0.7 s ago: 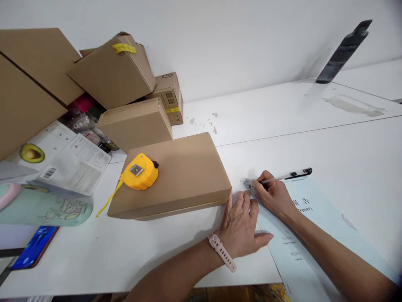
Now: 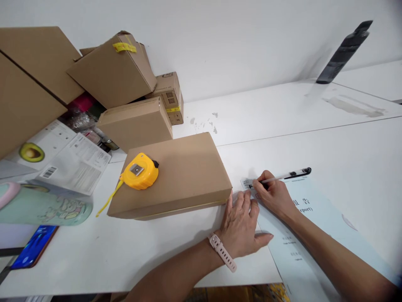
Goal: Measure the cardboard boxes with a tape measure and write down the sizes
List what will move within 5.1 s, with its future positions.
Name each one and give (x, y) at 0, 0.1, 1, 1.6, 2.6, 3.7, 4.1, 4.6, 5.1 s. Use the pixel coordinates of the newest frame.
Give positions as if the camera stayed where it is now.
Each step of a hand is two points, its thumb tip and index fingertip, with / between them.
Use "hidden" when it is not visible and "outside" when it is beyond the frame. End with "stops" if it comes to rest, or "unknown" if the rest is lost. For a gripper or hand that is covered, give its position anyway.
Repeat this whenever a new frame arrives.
yellow tape measure: (140, 172) (140, 172) (140, 172) (140, 172) (188, 246) (95, 178) (101, 176) (95, 190) (181, 239)
black and clear pen: (283, 177) (282, 176) (283, 176) (259, 193) (267, 179) stops
left hand: (275, 236)/(256, 202) (275, 236)/(256, 202) (275, 237)/(256, 202) (273, 234)/(261, 206) (185, 298)/(170, 222) (71, 171)/(89, 173) (76, 169)/(96, 171) (45, 207)/(82, 183) (158, 276)/(189, 233)
right hand: (253, 182)/(260, 186) (253, 182)/(260, 186) (253, 182)/(260, 186) (268, 183)/(248, 171) (270, 220)/(244, 209) (212, 153)/(218, 155) (207, 155)/(212, 159) (207, 152)/(211, 154) (169, 137)/(173, 136)

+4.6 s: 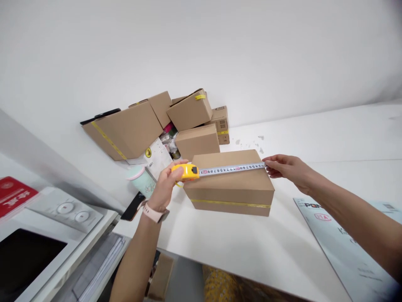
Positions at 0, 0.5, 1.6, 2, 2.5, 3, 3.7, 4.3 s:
yellow tape measure: (187, 172) (242, 213) (233, 210) (185, 213) (182, 195) (183, 178) (236, 199) (227, 197)
cardboard box with yellow tape stripe: (230, 183) (230, 183) (230, 183) (230, 181) (235, 172) (227, 164) (220, 159) (220, 158)
left hand: (184, 168)/(189, 164) (242, 205)/(251, 204) (230, 196)/(243, 200) (190, 213)/(185, 195) (181, 193)/(186, 182) (181, 170)/(185, 166) (243, 191)/(234, 183) (234, 192)/(230, 186)
right hand: (261, 160)/(264, 163) (230, 148)/(233, 148) (231, 151)/(233, 155) (260, 149)/(250, 152) (264, 172)/(260, 159) (247, 144)/(248, 147) (233, 130)/(234, 136) (226, 128)/(232, 135)

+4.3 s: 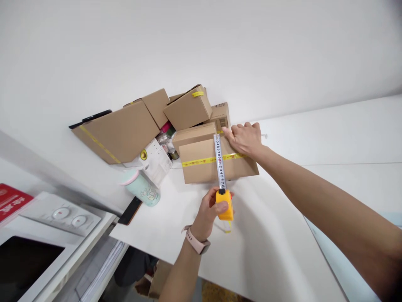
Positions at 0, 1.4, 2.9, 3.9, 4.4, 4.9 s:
yellow tape measure: (224, 205) (230, 202) (214, 245) (235, 238) (188, 156) (222, 164)
cardboard box with yellow tape stripe: (217, 161) (217, 159) (218, 168) (220, 166) (218, 164) (256, 170)
left hand: (229, 203)/(227, 193) (237, 202)/(231, 191) (209, 262)/(218, 219) (244, 267)/(219, 194) (194, 157)/(188, 147) (232, 173)/(226, 154)
right hand: (223, 129)/(231, 136) (218, 133)/(229, 136) (225, 145)/(228, 148) (250, 215)/(230, 211) (269, 161)/(260, 160) unknown

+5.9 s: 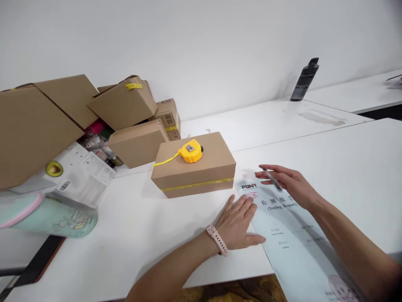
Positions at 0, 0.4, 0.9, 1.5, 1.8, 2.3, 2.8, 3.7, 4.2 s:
black and clear pen: (273, 179) (268, 171) (264, 185) (263, 174) (260, 175) stops
right hand: (268, 172)/(259, 169) (261, 162)/(251, 172) (241, 181)/(248, 183) (242, 181)/(252, 188) (241, 182)/(249, 190) (241, 183)/(249, 190) (242, 183)/(251, 190) stops

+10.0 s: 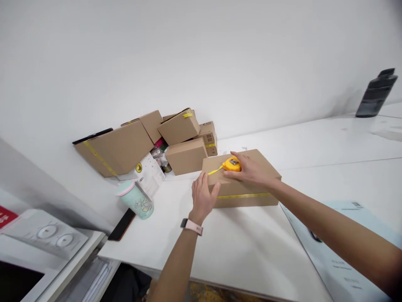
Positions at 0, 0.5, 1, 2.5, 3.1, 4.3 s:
yellow tape measure: (232, 164) (241, 176) (247, 191) (221, 213) (194, 192) (190, 171)
left hand: (215, 181)/(208, 172) (232, 180)/(240, 167) (246, 188)/(246, 183) (214, 217)/(223, 201) (191, 204)/(198, 181) (184, 178)/(192, 166)
right hand: (227, 171)/(231, 153) (237, 189)/(236, 155) (261, 181)/(257, 174) (263, 165)/(262, 170) (278, 156)/(282, 157) (251, 156)/(249, 159)

